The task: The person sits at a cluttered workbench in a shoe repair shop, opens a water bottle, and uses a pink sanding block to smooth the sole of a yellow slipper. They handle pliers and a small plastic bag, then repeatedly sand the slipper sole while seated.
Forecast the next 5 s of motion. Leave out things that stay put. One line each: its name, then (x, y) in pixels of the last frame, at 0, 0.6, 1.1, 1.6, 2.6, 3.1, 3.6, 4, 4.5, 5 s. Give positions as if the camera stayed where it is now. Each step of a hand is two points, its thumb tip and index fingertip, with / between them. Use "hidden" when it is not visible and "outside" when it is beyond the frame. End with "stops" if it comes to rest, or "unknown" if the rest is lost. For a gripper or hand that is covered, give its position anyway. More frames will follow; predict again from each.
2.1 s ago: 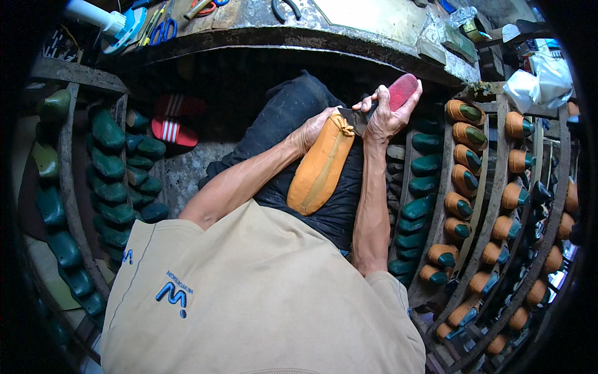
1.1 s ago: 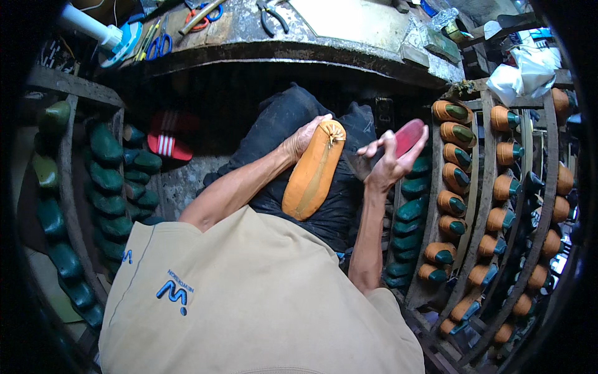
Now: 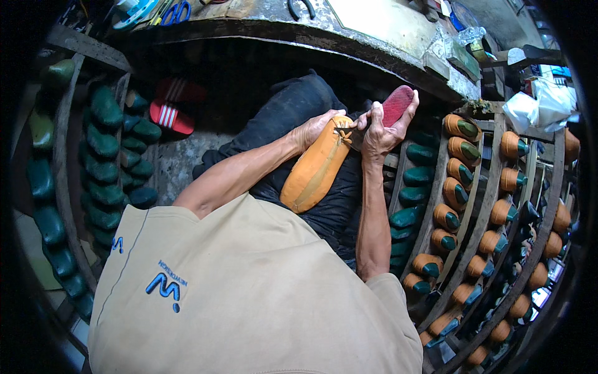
orange leather shoe on a green last: (318, 165) (322, 164) (321, 166) (320, 166) (320, 167) (317, 165) (315, 163) (312, 162) (306, 164) (301, 158)
pink-handled skiving knife: (383, 116) (404, 123) (372, 93) (376, 100) (389, 111) (365, 93) (379, 106) (387, 138) (385, 145) (400, 159)
left hand: (341, 110)/(352, 127) (345, 109)/(356, 130) (348, 128)/(359, 114) (341, 110)/(353, 126) (345, 112)/(358, 125) (342, 109)/(356, 124) (341, 107)/(355, 127) (340, 107)/(347, 125) (332, 105)/(336, 122) (340, 142)/(342, 118)
right hand: (376, 104)/(414, 90) (403, 108)/(438, 102) (362, 79)/(398, 57) (367, 91)/(402, 65) (384, 95)/(419, 84) (354, 83)/(377, 49) (368, 101)/(398, 69) (387, 126)/(426, 128) (371, 132)/(409, 134) (405, 145)/(433, 152)

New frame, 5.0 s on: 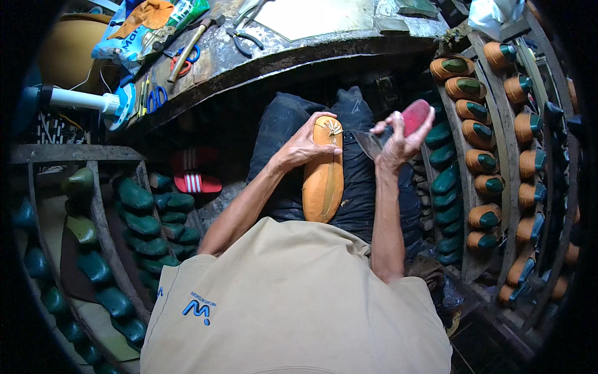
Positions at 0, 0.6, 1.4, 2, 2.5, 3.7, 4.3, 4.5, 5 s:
orange leather shoe on a green last: (323, 170) (321, 172) (322, 135) (328, 142) (366, 109) hidden hidden hidden hidden
pink-handled skiving knife: (397, 128) (368, 113) (415, 133) (302, 21) (306, 24) stops
left hand: (339, 141)/(334, 119) (296, 106)/(333, 118) (337, 129)/(332, 86) (346, 160)/(308, 106) (362, 127)/(381, 67) unknown
right hand: (397, 112)/(429, 105) (364, 102)/(401, 87) (415, 117)/(435, 105) (305, 31)/(301, 14) (362, 114)/(382, 71) unknown

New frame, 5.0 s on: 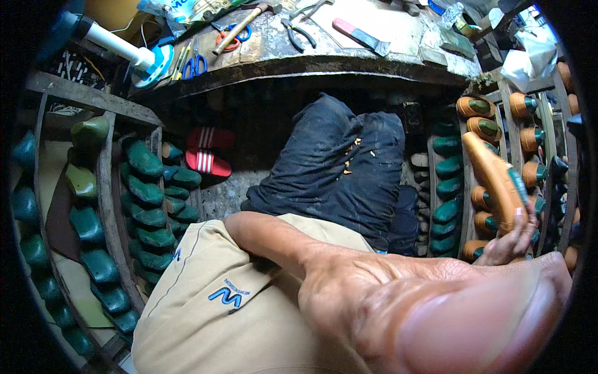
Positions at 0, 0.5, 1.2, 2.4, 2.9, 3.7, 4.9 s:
pink-handled skiving knife: (361, 36) (361, 36) (361, 36) (458, 54) (438, 71) (426, 70) (425, 78)
orange leather shoe on a green last: (497, 180) (461, 169) (384, 152) (359, 148) (348, 164) (340, 158) (340, 158)
clear plastic water bottle: (452, 15) (452, 15) (452, 15) (452, 15) (452, 15) (451, 15) (406, 41)
right hand: (498, 208)/(505, 198) (466, 194)/(474, 185) (412, 114)/(414, 106) (443, 48)/(446, 49) (449, 68)/(444, 73) (422, 80)/(421, 65) (423, 82)/(420, 73)

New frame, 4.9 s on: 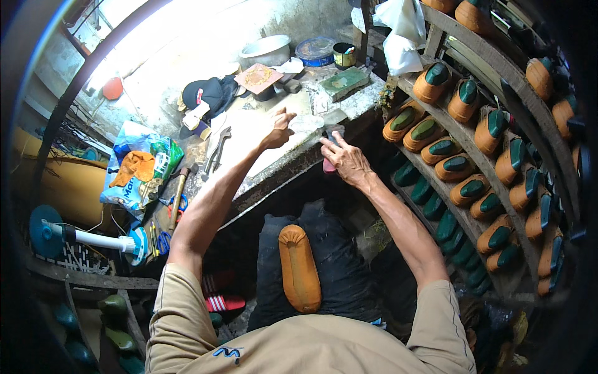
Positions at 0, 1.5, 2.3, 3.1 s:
pink-handled skiving knife: (332, 150) (302, 131) (296, 124) (287, 126)
clear plastic water bottle: (301, 126) (280, 99) (282, 88) (280, 88)
left hand: (292, 134)/(295, 116) (292, 109)/(276, 99) (292, 98)/(277, 93) (289, 99)/(282, 92)

